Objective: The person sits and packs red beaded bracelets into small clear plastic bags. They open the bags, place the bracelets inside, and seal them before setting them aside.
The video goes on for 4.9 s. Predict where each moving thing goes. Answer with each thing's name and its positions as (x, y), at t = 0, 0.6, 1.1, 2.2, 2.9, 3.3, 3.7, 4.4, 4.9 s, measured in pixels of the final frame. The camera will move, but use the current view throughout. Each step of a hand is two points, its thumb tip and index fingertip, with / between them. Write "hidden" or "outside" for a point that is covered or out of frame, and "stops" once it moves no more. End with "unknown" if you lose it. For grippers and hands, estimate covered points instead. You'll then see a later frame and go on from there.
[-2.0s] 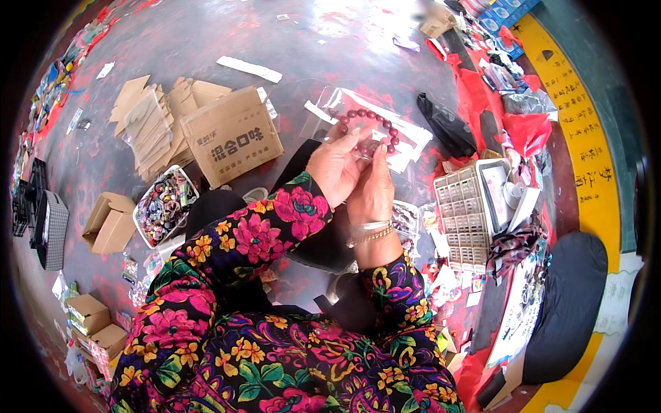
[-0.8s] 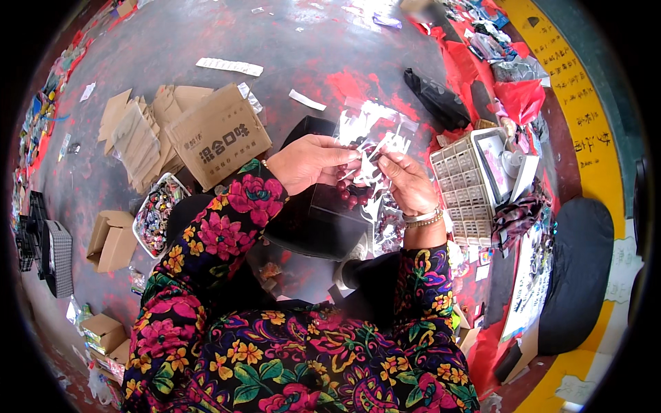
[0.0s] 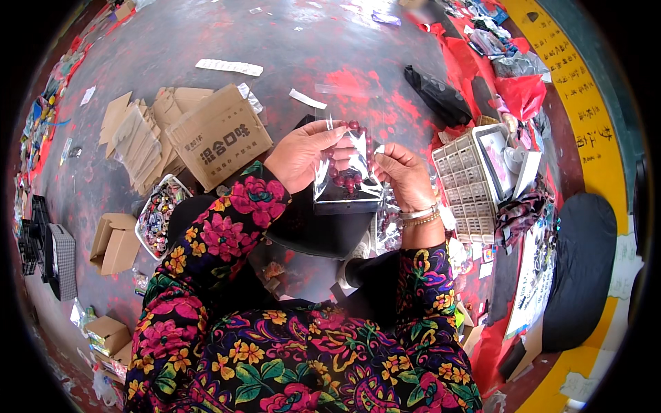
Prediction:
red beaded bracelet: (349, 157) (351, 167) (340, 173) (344, 165) (349, 177) stops
small clear plastic bag: (347, 153) (353, 155) (343, 157) (346, 153) (348, 168) (345, 172) (350, 161) (346, 172) (350, 164)
left hand: (336, 129)/(350, 128) (342, 138)/(352, 133) (330, 112)/(351, 113) (324, 114)/(336, 108) (351, 140)/(358, 126) (347, 147)/(359, 130) (345, 138)/(351, 126) (346, 148)/(360, 132) (348, 142)/(357, 133)
right hand: (378, 156)/(376, 154) (374, 156)/(370, 147) (367, 164)/(362, 153) (371, 156)/(369, 146) (362, 135)/(365, 125) (361, 145)/(362, 135) (371, 135)/(373, 130) (364, 139)/(366, 135) (377, 134)/(378, 133)

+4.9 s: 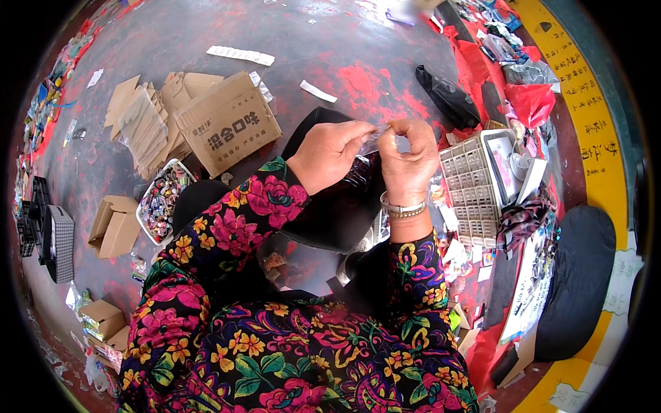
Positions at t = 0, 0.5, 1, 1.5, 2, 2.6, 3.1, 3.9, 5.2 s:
red beaded bracelet: (358, 170) (339, 149) (316, 127) (319, 130) (326, 135) (325, 136) (327, 139) (341, 145) (360, 162)
small clear plastic bag: (364, 157) (348, 141) (322, 120) (326, 121) (332, 126) (334, 126) (337, 129) (340, 138) (364, 148)
thin adhesive backing strip: (380, 130) (413, 120) (435, 139) (444, 138) hidden hidden hidden hidden hidden
left hand: (363, 135)/(372, 127) (346, 110)/(357, 108) (310, 83)/(326, 82) (313, 87)/(329, 87) (324, 93)/(337, 95) (324, 97)/(338, 98) (329, 102)/(343, 103) (329, 98)/(347, 97) (341, 112)/(353, 109)
right hand: (392, 129)/(394, 129) (443, 125)/(444, 126) (458, 142)/(458, 143) (457, 136)/(461, 131) (464, 135)/(485, 125) (510, 135)/(499, 118) (509, 138)/(500, 115) (443, 119)/(431, 97) (404, 132)/(398, 124)

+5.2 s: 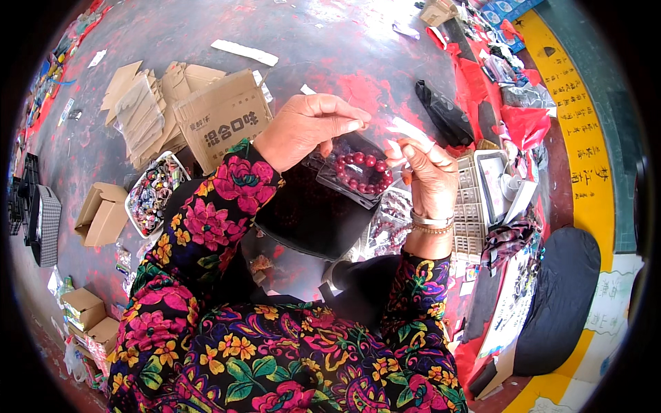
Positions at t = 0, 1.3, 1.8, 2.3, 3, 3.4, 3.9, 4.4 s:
red beaded bracelet: (364, 172) (366, 167) (362, 163) (355, 154) (359, 167) (351, 161) (349, 155) (353, 152)
small clear plastic bag: (369, 159) (366, 158) (363, 154) (358, 148) (361, 163) (355, 156) (354, 148) (358, 141)
left hand: (351, 122)/(362, 120) (346, 112)/(360, 122) (353, 122)/(365, 106) (359, 135)/(370, 120) (369, 146)/(369, 148) (359, 131)/(362, 133) (345, 109)/(350, 114) (336, 99)/(343, 106)
right hand: (409, 147)/(403, 139) (425, 152)/(419, 148) (420, 158)/(413, 163) (396, 150)/(399, 132) (375, 156)/(381, 154) (388, 160)/(392, 156) (412, 153)/(412, 152) (391, 144)/(382, 136)

